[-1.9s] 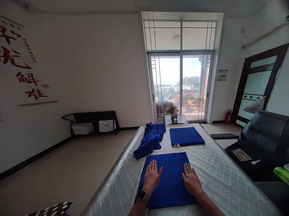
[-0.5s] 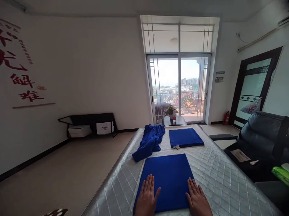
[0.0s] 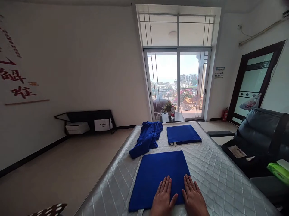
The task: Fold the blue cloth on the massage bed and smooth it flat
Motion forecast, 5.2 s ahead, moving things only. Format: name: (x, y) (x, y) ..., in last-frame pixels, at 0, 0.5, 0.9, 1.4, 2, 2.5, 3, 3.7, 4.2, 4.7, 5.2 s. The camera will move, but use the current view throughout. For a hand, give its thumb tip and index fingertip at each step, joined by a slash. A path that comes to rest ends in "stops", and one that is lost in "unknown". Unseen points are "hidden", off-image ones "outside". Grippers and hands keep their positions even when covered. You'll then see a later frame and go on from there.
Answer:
left hand: (175, 196)/(172, 180) (151, 202)/(142, 187) (150, 203)/(142, 188) (150, 204)/(143, 189) (150, 203)/(141, 189) (185, 193)/(183, 179) (186, 192)/(183, 179) (184, 193)/(181, 179) (180, 190)/(176, 178) (179, 192)/(173, 178) (177, 194)/(171, 178)

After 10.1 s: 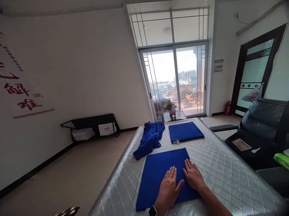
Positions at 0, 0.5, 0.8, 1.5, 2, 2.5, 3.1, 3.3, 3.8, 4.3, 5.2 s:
left hand: (182, 181)/(177, 169) (188, 170)/(184, 161) (188, 170)/(184, 161) (186, 170)/(182, 161) (183, 170)/(179, 161) (182, 170)/(178, 161) (180, 170)/(177, 161) (181, 169)/(176, 161) (180, 171)/(174, 161) (178, 171)/(171, 162) (171, 172)/(163, 164)

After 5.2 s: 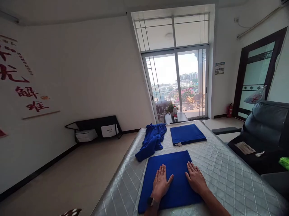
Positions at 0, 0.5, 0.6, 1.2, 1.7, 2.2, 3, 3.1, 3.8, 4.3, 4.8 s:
left hand: (173, 175)/(165, 166) (165, 176)/(158, 167) (163, 176)/(157, 168) (160, 177)/(153, 168) (157, 177)/(150, 169) (156, 176)/(150, 168) (156, 176)/(150, 168) (157, 176)/(150, 168) (168, 173)/(161, 165) (189, 161)/(185, 155) (185, 160)/(182, 155)
right hand: (186, 172)/(187, 164) (186, 173)/(187, 164) (186, 173)/(187, 164) (185, 173)/(187, 164) (185, 173)/(187, 164) (185, 174)/(186, 164) (182, 162)/(184, 154) (182, 162)/(184, 154) (184, 161)/(185, 154) (186, 164)/(184, 155) (184, 162)/(184, 155)

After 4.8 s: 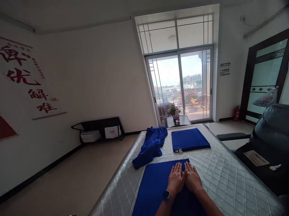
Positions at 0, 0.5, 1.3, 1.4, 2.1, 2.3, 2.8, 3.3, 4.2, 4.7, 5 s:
left hand: (185, 172)/(183, 164) (184, 172)/(180, 164) (176, 172)/(173, 165) (173, 173)/(171, 165) (161, 173)/(158, 166) (158, 173)/(155, 166) (153, 173)/(149, 166) (152, 173)/(149, 166) (153, 173)/(150, 166) (184, 167)/(182, 160) (189, 166)/(187, 159)

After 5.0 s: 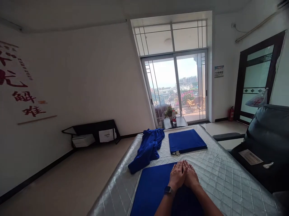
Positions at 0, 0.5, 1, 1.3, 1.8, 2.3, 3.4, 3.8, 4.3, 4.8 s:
left hand: (186, 169)/(184, 162) (181, 170)/(179, 164) (169, 171)/(166, 165) (162, 172)/(158, 166) (152, 173)/(148, 168) (151, 173)/(148, 167) (151, 173)/(147, 168) (163, 171)/(159, 165) (185, 172)/(183, 164) (185, 172)/(183, 164)

